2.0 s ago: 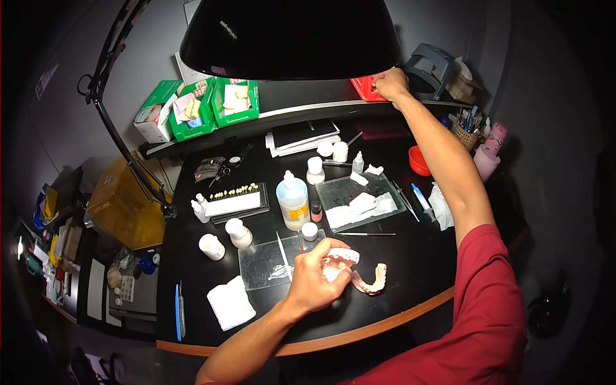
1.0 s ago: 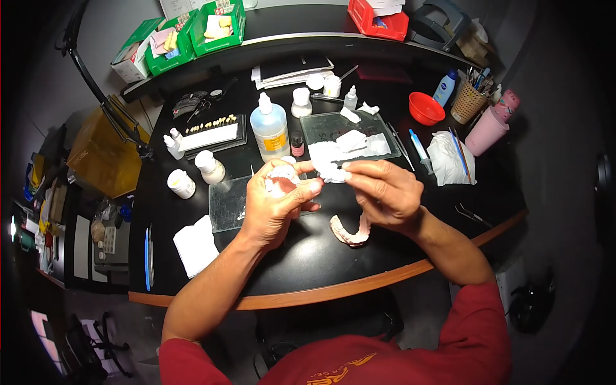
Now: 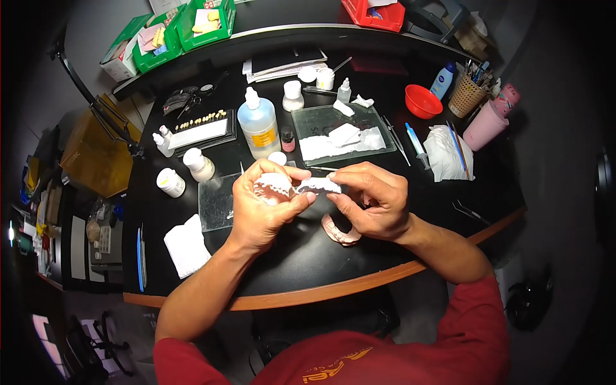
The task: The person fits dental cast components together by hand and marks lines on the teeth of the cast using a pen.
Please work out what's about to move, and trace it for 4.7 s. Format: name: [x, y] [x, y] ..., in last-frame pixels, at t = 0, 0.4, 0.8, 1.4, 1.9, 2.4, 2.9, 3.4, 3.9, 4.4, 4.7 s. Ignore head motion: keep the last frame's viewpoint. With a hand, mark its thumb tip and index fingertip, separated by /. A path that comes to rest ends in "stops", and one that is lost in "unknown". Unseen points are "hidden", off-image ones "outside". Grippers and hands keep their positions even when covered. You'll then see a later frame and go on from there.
full-arch dental cast with white teeth: [273, 188] [274, 188] [275, 188] [273, 189] [279, 188] [293, 190] [299, 179] [304, 182] [301, 174] stops
white partial dental cast: [320, 186] [319, 187] [320, 187] [320, 188] [323, 189] [335, 173] [337, 164] [330, 172] [332, 168] [327, 180] [328, 182]
small beige cast segment: hidden hidden hidden hidden hidden [374, 182] [376, 179] [371, 185] [380, 181] [373, 198] [371, 196]
left hand: [312, 196]/[287, 187] [312, 198]/[288, 187] [314, 195]/[290, 186] [312, 199]/[289, 184] [317, 198]/[296, 185] [272, 184]/[297, 154] [307, 201]/[297, 145] [320, 210]/[309, 155] [319, 197]/[300, 150] [317, 194]/[303, 152] [310, 188]/[305, 154]
right hand: [333, 198]/[334, 178] [334, 198]/[337, 179] [334, 199]/[338, 178] [335, 200]/[337, 177] [337, 199]/[338, 178] [347, 183]/[348, 164] [348, 173]/[349, 154] [341, 183]/[339, 166] [347, 180]/[346, 172] [338, 203]/[339, 193] [337, 202]/[337, 172]

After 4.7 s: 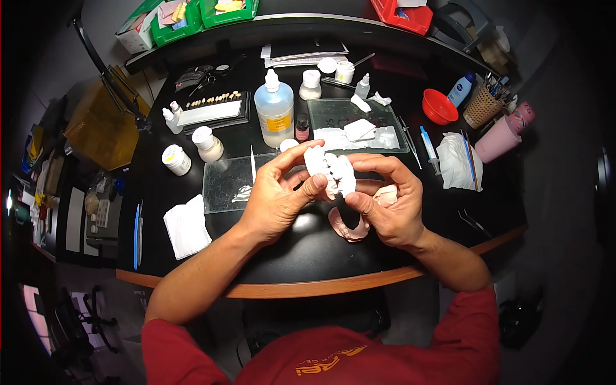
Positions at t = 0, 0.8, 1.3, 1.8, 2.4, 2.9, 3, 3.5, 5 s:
left hand: [325, 179]/[321, 144] [330, 184]/[326, 147] [332, 194]/[329, 145] [335, 200]/[328, 144] [335, 199]/[334, 152] [331, 197]/[332, 152] [332, 196]/[332, 152] [333, 194]/[330, 154] [338, 208]/[328, 145]
right hand: [351, 197]/[355, 165] [354, 196]/[351, 154] [349, 208]/[353, 162] stops

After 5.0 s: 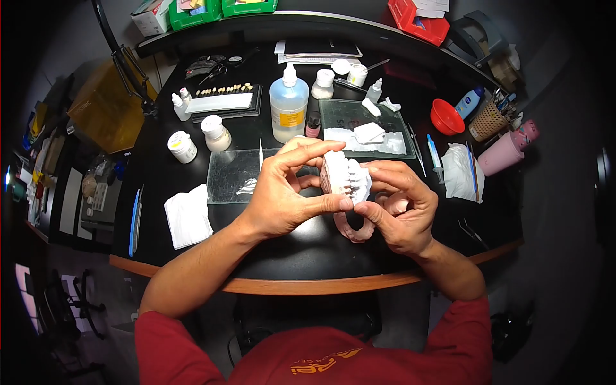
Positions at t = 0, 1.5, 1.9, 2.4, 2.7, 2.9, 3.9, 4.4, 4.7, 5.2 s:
left hand: [349, 207]/[343, 144] [346, 199]/[342, 142] [347, 205]/[341, 141] [346, 198]/[340, 141] [344, 198]/[343, 145] [342, 196]/[342, 145] [341, 183]/[344, 152] [339, 182]/[343, 154] [340, 180]/[345, 160] [341, 176]/[345, 158]
right hand: [358, 208]/[367, 173] [356, 211]/[366, 178] [356, 209]/[366, 177] [356, 210]/[365, 179] [356, 214]/[366, 177] [356, 215]/[365, 178] [353, 215]/[364, 173] stops

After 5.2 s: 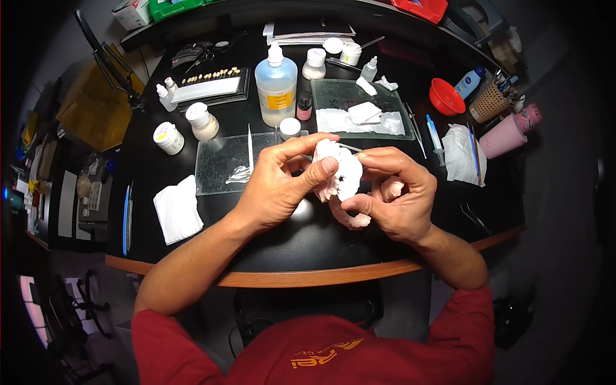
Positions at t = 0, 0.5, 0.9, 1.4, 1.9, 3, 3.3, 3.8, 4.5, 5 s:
left hand: [334, 161]/[338, 141] [334, 155]/[341, 157] [332, 157]/[340, 149] [329, 161]/[336, 129] [332, 170]/[334, 124] [330, 170]/[338, 128] [328, 165]/[338, 128] [333, 179]/[333, 121] [338, 193]/[335, 118] [337, 197]/[333, 117]
right hand: [345, 206]/[360, 163] [348, 203]/[355, 160] [345, 205]/[356, 163] [345, 205]/[362, 163] [348, 206]/[363, 161] [349, 209]/[364, 165] [349, 207]/[363, 160] [351, 201]/[363, 156] [355, 200]/[366, 160] [358, 197]/[369, 162]

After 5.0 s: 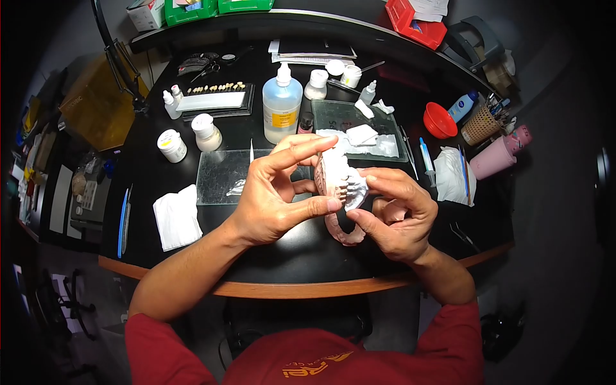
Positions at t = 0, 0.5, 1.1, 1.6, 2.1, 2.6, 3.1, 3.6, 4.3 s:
small beige cast segment: [395, 211] [395, 210] [394, 211] [393, 210] [393, 209] [395, 209] [394, 208] [396, 208] [393, 198]
left hand: [338, 213]/[337, 139] [339, 212]/[338, 139] [342, 211]/[341, 143] [340, 210]/[340, 142] [342, 207]/[341, 146] [338, 199]/[336, 153] [339, 199]/[337, 151] [339, 198]/[340, 156] [336, 187]/[333, 151]
right hand: [355, 214]/[367, 182] [352, 216]/[365, 182] [353, 219]/[366, 181] [352, 218]/[364, 179] [352, 217]/[363, 180] [353, 223]/[364, 178] [351, 220]/[364, 178] [351, 221]/[367, 179] [352, 207]/[361, 159]

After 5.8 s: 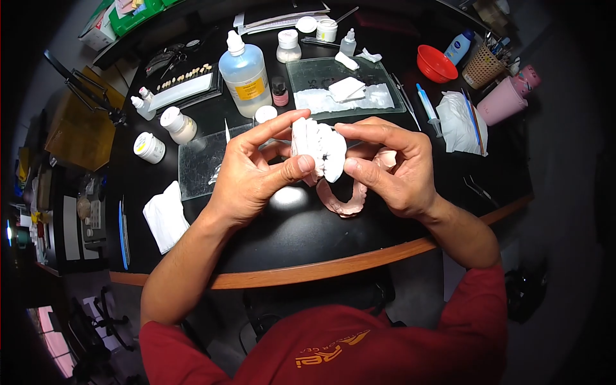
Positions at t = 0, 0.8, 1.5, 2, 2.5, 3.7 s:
full-arch dental cast with white teeth: [305, 144] [304, 152] [301, 156] [302, 156] [301, 157] [287, 144]
white partial dental cast: [332, 152] [329, 150] [329, 151] [328, 151] [330, 157] [368, 159]
small beige cast segment: [385, 159] [380, 155] [375, 153] [375, 154] [374, 152] [393, 135]
left hand: [312, 160]/[308, 115] [302, 141]/[312, 128] [297, 129]/[317, 144] [300, 135]/[315, 139] [304, 144]/[318, 133] [272, 119]/[300, 131]
right hand: [350, 165]/[337, 131] [347, 158]/[334, 130] [346, 157]/[331, 130] [345, 158]/[331, 132] [349, 162]/[331, 135] [396, 138]/[385, 130]

